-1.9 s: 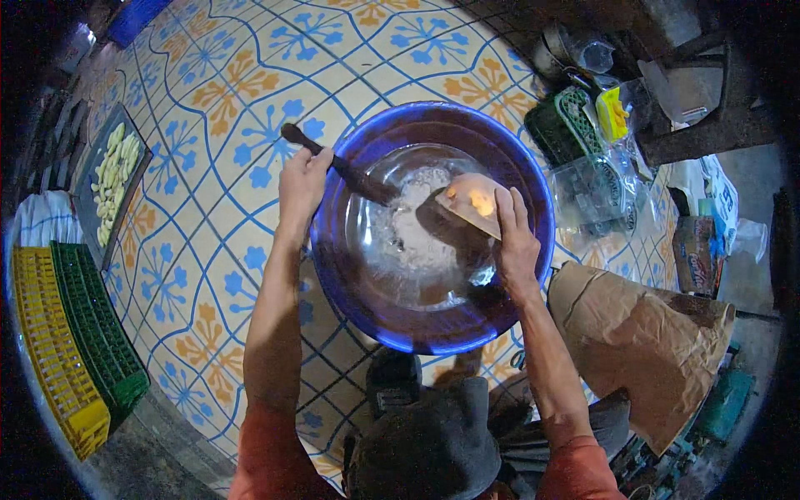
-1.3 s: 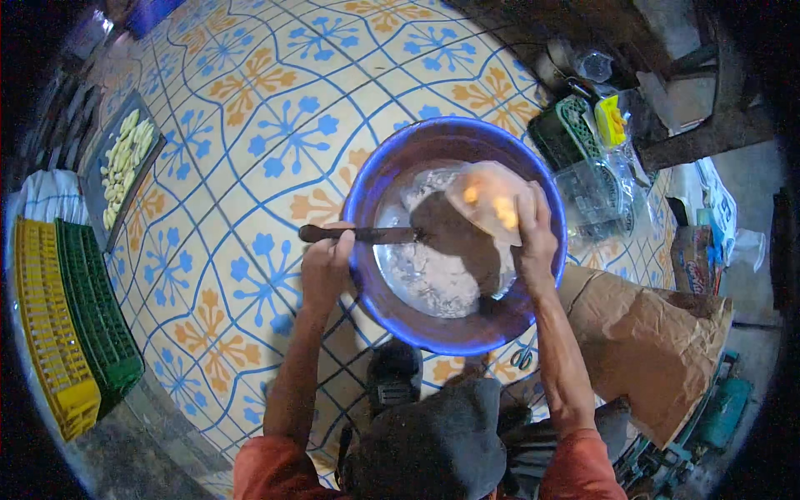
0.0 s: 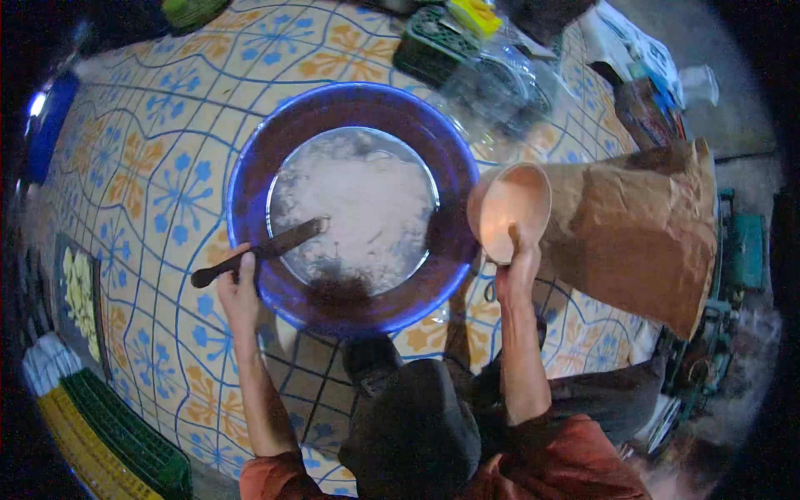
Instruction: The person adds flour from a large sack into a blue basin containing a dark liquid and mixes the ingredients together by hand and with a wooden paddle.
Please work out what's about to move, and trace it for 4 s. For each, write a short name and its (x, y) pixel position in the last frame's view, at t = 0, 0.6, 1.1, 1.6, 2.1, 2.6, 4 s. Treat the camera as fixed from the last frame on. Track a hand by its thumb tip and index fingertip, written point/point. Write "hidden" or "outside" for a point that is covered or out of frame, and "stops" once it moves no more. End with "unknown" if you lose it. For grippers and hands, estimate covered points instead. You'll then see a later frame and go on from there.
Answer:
peach plastic bowl: (510, 212) (494, 264) (496, 255) stops
dark wooden paddle: (262, 251) (269, 246) (376, 219) (444, 196) (350, 242) (352, 153) (365, 274)
left hand: (247, 258)/(249, 252) (244, 248)/(242, 242) (316, 252)/(303, 226) (227, 225)/(251, 232) (242, 256)/(264, 247) (251, 276)/(273, 265) (247, 278)/(270, 269)
right hand: (519, 226)/(513, 217) (521, 286)/(534, 285) (368, 196)/(362, 216) (501, 148)/(480, 160) (328, 240)/(337, 238) (345, 120)/(347, 123) (356, 273)/(361, 275)

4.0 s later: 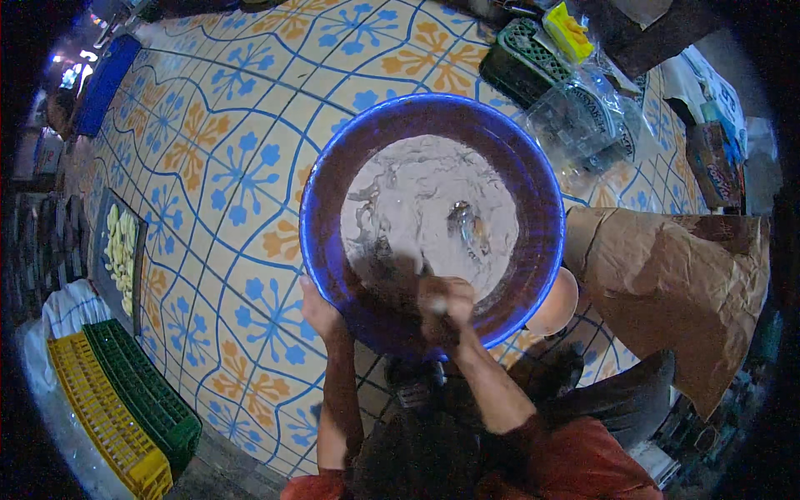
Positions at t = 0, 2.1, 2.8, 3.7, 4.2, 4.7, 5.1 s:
dark wooden paddle: (432, 300) (544, 239) (536, 235) (418, 140) (521, 208) (511, 223) (497, 249)
right hand: (423, 298)/(428, 300) (589, 204)/(567, 219) (566, 200)/(544, 221) (419, 119)/(415, 106) (544, 179)/(525, 196) (527, 189)/(515, 208) (502, 227)/(496, 247)

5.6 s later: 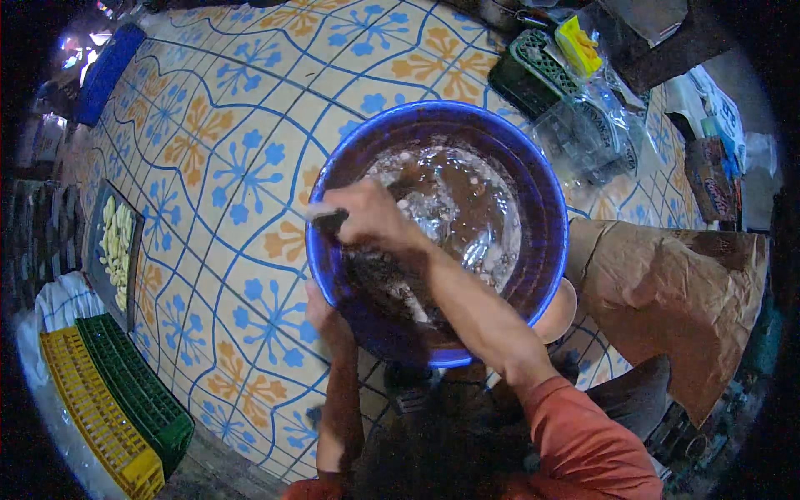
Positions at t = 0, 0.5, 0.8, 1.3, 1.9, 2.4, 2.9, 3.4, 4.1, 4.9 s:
dark wooden paddle: (362, 212) (519, 202) (369, 214) (531, 269) (511, 271) (488, 297) (482, 292) (417, 280) (458, 283) (533, 217)
right hand: (345, 222)/(331, 209) (545, 158)/(530, 172) (338, 199)/(342, 185) (569, 237)/(551, 253) (532, 245)/(517, 261) (487, 263)/(482, 274) (495, 256)/(482, 270) (414, 260)/(412, 260) (457, 268)/(464, 258) (560, 188)/(547, 189)

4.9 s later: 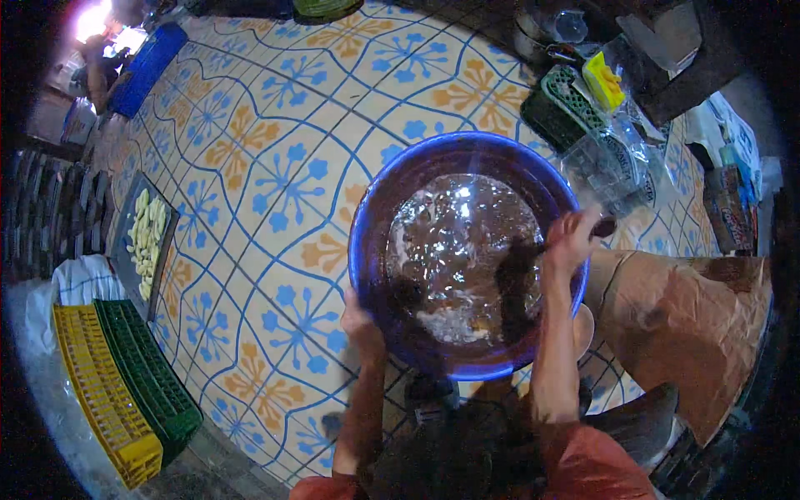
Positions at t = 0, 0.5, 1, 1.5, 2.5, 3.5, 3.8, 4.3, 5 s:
peach plastic bowl: (582, 331) (582, 331) (582, 331) (582, 331) (582, 331) (558, 363) (645, 404) (713, 336) hidden
dark wooden paddle: (554, 244) (472, 320) (427, 303) (539, 194) (491, 283) (404, 326) (406, 310) stops
left hand: (353, 294)/(365, 285) (351, 292)/(368, 296) (352, 291)/(365, 287) (357, 289)/(376, 287) (362, 297)/(342, 283) (370, 332)/(355, 309) (400, 405)/(388, 380) (713, 395)/(730, 381) (701, 419)/(705, 410)
right hand: (580, 216)/(568, 216) (466, 302)/(465, 302) (416, 285)/(424, 295) (541, 164)/(544, 157) (471, 289)/(476, 269) (584, 337)/(586, 338) (694, 392)/(702, 361) (731, 313)/(730, 304) (661, 371)/(657, 371)

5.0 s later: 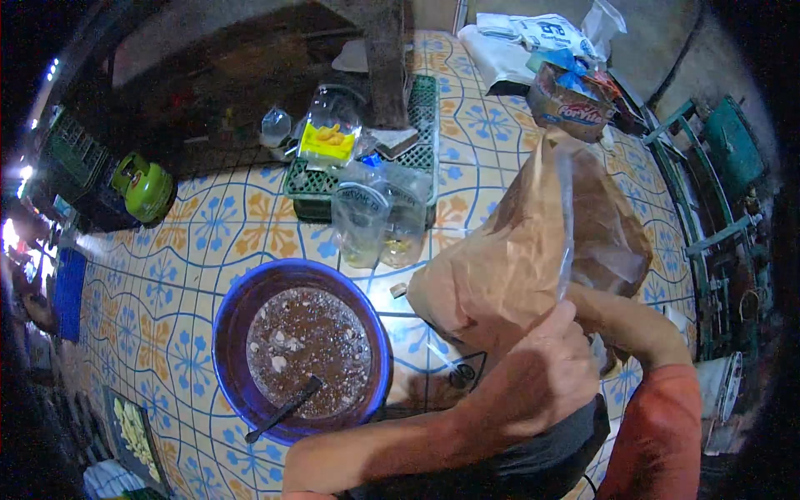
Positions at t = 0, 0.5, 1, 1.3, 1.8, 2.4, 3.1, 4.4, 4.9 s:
peach plastic bowl: hidden hidden hidden hidden (541, 261) (586, 267) (535, 172) (289, 338) (271, 335)
left hand: (568, 388)/(569, 376) (573, 372)/(567, 361) (592, 366)/(589, 357) (584, 373)/(578, 367) (547, 382)/(546, 377) (559, 371)/(558, 364) (357, 394)/(354, 345) (267, 432)/(260, 430) (268, 431)/(263, 426)
right hand: (555, 332)/(556, 332) (560, 311)/(558, 314) (564, 285)/(561, 288) (555, 281)/(551, 285) (558, 261)/(554, 269) (608, 275)/(601, 272) (606, 193)/(584, 194) (340, 328)/(302, 327) (320, 325)/(289, 327)

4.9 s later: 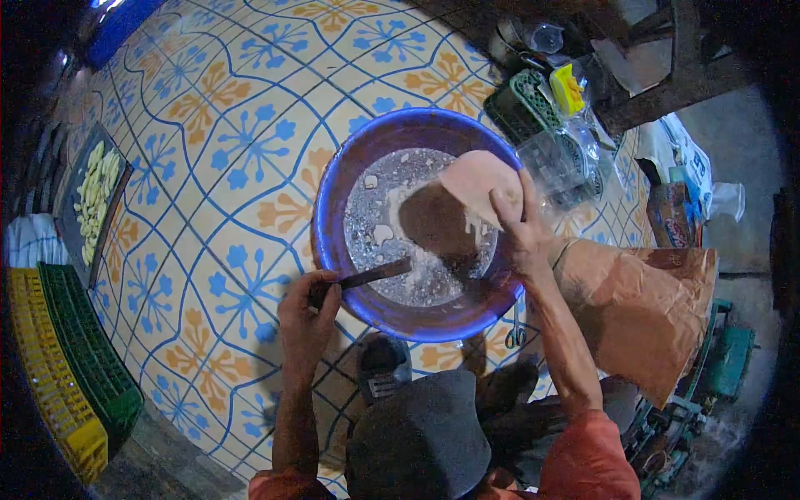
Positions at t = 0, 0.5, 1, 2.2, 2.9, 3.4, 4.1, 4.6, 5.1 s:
peach plastic bowl: (482, 187) (521, 207) (516, 330) (536, 293) stops
dark wooden paddle: (362, 278) (371, 276) (402, 266) (423, 228) (418, 273) (411, 268) (490, 253) (505, 266) (488, 256)
left hand: (335, 289)/(331, 279) (351, 289)/(346, 277) (398, 268)/(395, 257) (292, 239)/(315, 236) (304, 248)/(325, 248) (303, 244)/(322, 245) (316, 242)/(327, 240) stops
right hand: (510, 215)/(497, 195) (531, 233)/(536, 212) (504, 350)/(509, 343) (433, 205)/(429, 217) (420, 253)/(423, 266) (413, 250)/(425, 261) (508, 230)/(510, 227) (544, 230)/(527, 237) (507, 235)/(504, 237)

